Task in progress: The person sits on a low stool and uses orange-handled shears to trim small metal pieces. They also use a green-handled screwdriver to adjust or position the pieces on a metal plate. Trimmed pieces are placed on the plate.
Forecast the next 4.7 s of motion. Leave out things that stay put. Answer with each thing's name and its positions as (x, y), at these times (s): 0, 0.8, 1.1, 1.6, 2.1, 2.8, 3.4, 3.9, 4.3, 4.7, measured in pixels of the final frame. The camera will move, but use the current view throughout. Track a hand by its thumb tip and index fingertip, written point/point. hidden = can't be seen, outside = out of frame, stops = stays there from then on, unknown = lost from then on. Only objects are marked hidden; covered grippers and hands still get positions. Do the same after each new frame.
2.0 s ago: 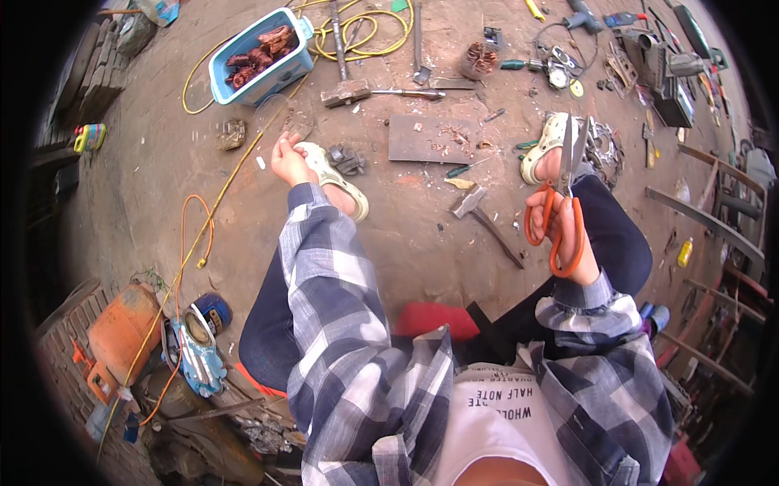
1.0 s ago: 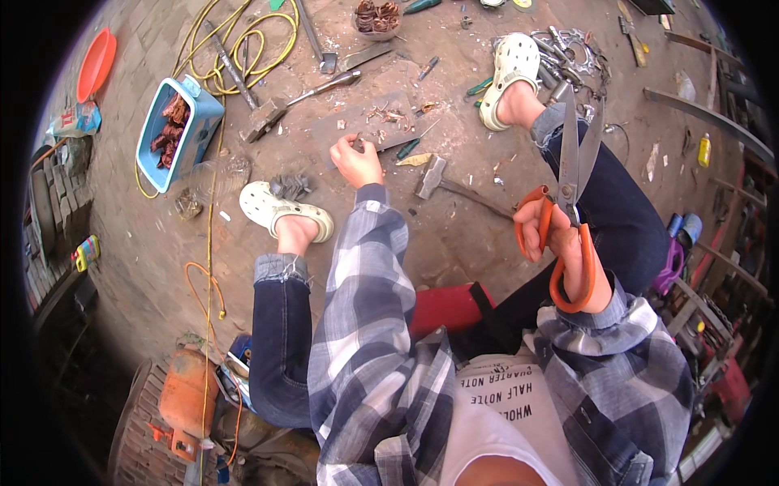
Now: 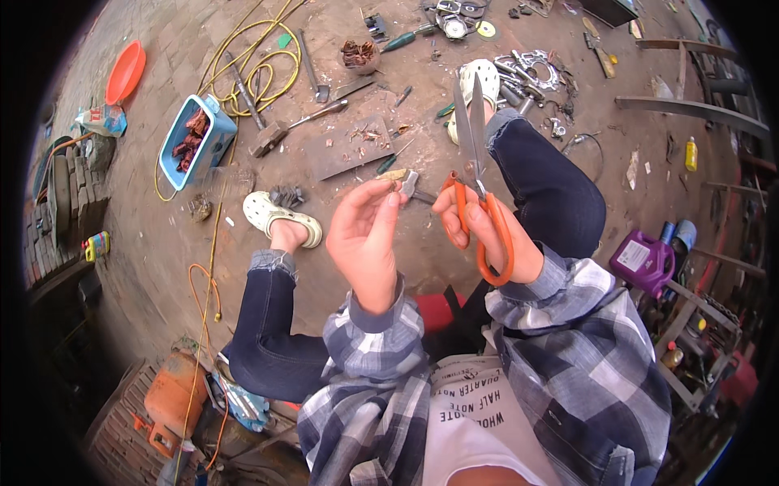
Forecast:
orange-handled shears: (477, 185) (479, 228) (480, 226) (463, 238) (474, 246) (400, 294) (387, 296) (382, 296) stops
small metal piece: (398, 186) (408, 281) (412, 269) (412, 274) (416, 283) (384, 303) hidden hidden hidden hidden
left hand: (393, 196)/(381, 180) (406, 291)/(385, 273) (410, 280)/(402, 264) (404, 281)/(397, 271) (413, 290)/(400, 280) (388, 313)/(374, 315) (369, 311)/(357, 311) (366, 313)/(352, 312) (364, 308)/(351, 307) (360, 310)/(346, 309)
right hand: (460, 208)/(442, 211) (425, 296)/(419, 275) (425, 282)/(423, 261) (421, 280)/(418, 260) (431, 289)/(424, 275) (421, 314)/(401, 272) (406, 315)/(409, 280) (403, 322)/(404, 285) (401, 328)/(399, 280) (391, 317)/(394, 277)

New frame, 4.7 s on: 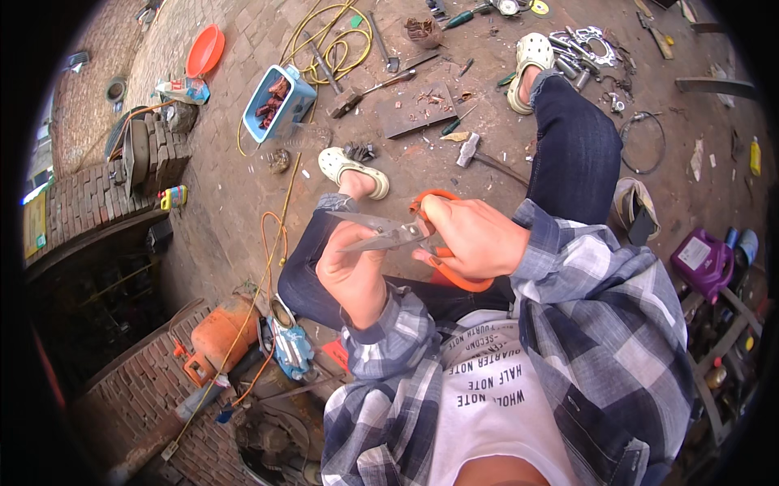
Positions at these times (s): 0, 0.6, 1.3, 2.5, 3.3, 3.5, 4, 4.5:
small metal piece: hidden hidden hidden hidden (382, 223) (373, 223) (354, 228) (323, 247)
left hand: (385, 236)/(372, 233) (382, 232)/(372, 226) (376, 232)/(366, 227) (377, 234)/(371, 228) (381, 224)/(374, 216) (370, 223)/(366, 216) (350, 231)/(346, 225) (315, 249)/(310, 243)
right hand: (420, 256)/(431, 218) (420, 266)/(430, 212) (417, 249)/(428, 213) (416, 243)/(428, 206) (413, 247)/(424, 207) (410, 252)/(423, 222) (416, 260)/(427, 235) (428, 273)/(453, 240)

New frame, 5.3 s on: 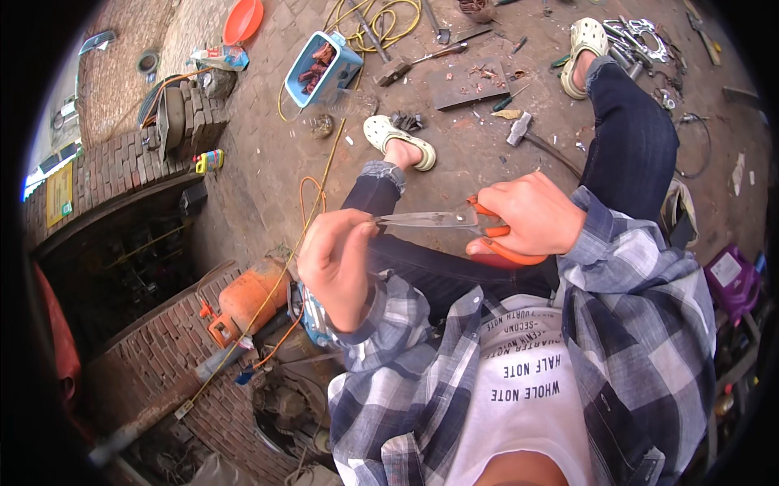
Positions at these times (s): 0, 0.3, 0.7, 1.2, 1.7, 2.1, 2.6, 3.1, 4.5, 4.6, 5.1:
orange-handled shears: (465, 220) (465, 215) (465, 232) (467, 234) (468, 234) (464, 221) (469, 222) (477, 252) (480, 239) (478, 241) (482, 234)
small metal piece: (374, 221) (365, 214) (369, 220) (372, 223) (375, 222) (374, 230) (360, 216) (372, 211) (375, 198) (376, 199) (364, 191)
left hand: (359, 222)/(357, 218) (353, 214)/(351, 209) (361, 219)/(360, 214) (361, 222)/(359, 215) (367, 219)/(365, 212) (372, 231)/(366, 218) (353, 216)/(353, 205) (367, 218)/(357, 204) (371, 206)/(363, 193) (373, 204)/(366, 192) (355, 199)/(354, 178)
right hand: (477, 250)/(490, 211) (476, 248)/(491, 213) (475, 263)/(507, 230) (476, 264)/(506, 231) (475, 256)/(506, 233) (477, 231)/(492, 204) (473, 250)/(503, 250) (494, 241)/(517, 299) (494, 200)/(532, 289) (495, 204)/(527, 292) (508, 237)/(523, 277)

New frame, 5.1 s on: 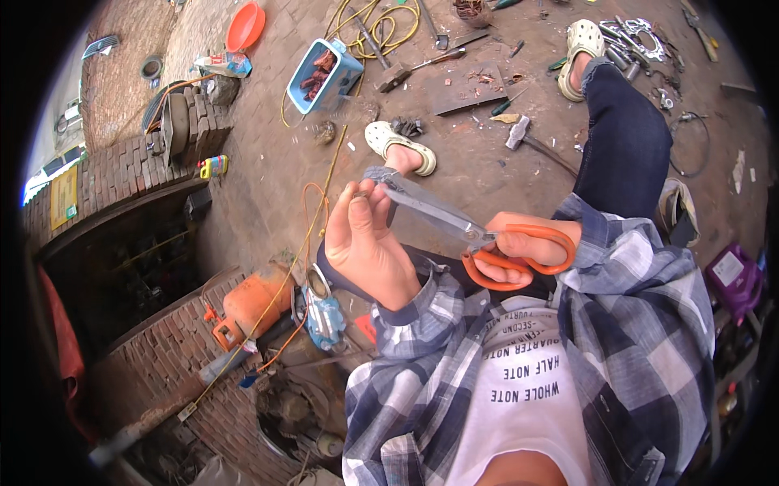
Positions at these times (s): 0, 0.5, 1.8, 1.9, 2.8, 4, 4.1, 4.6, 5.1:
orange-handled shears: (476, 236) (469, 223) (457, 202) stops
small metal piece: (362, 196) (373, 212) (410, 208) (410, 207) hidden hidden hidden hidden hidden
left hand: (353, 203)/(352, 183) (367, 219)/(359, 193) (410, 205)/(381, 202) (411, 204)/(383, 200) (417, 206)/(388, 197) (422, 202)/(397, 198) stops
right hand: (501, 238)/(518, 277) (468, 256)/(491, 223) (463, 242)/(482, 196) (463, 244)/(482, 196) (457, 240)/(475, 199) (455, 240)/(474, 199) (456, 242)/(474, 199) (455, 234)/(480, 199) (456, 233)/(475, 194)

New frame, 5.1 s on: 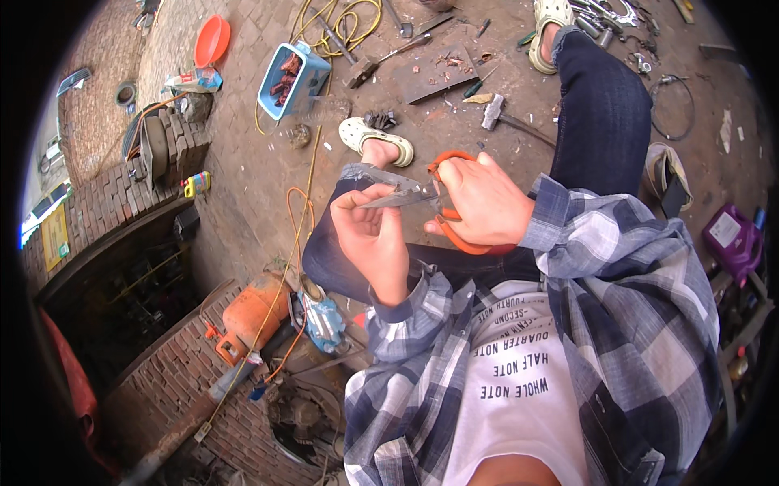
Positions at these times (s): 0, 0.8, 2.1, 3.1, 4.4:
orange-handled shears: (427, 193) (429, 191) (432, 191) (429, 196) (452, 145)
small metal piece: hidden hidden hidden (378, 186) (423, 198)
left hand: (392, 196)/(368, 198) (387, 191)/(366, 193) (397, 189)/(373, 191) (376, 190)/(356, 199) (418, 207)/(410, 192)
right hand: (433, 226)/(449, 183) (434, 223)/(453, 183) (439, 210)/(456, 181) (427, 221)/(452, 202) (432, 198)/(428, 196)

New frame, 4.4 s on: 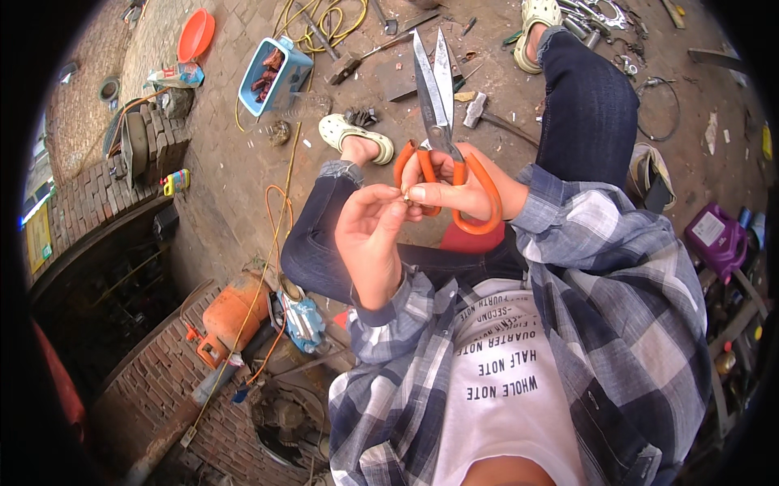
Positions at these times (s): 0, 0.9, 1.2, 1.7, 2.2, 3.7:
orange-handled shears: (441, 140) (440, 134) (421, 151) (467, 167) (463, 161) (463, 161)
small metal piece: (405, 197) (414, 198) (399, 189) (398, 148) (440, 112) (455, 104)
green-handled screwdriver: (460, 83) (460, 83) (460, 83) (460, 83) (460, 83) (457, 102)
left hand: (400, 206)/(392, 190) (409, 205)/(401, 193) (393, 195)/(385, 184) (396, 154)/(389, 149) (435, 117)/(434, 116) (452, 107)/(448, 105)
right hand: (415, 196)/(411, 195) (420, 196)/(414, 190) (429, 183)/(443, 179) (486, 182)/(491, 169) (488, 110)/(496, 108) (462, 107)/(454, 98)

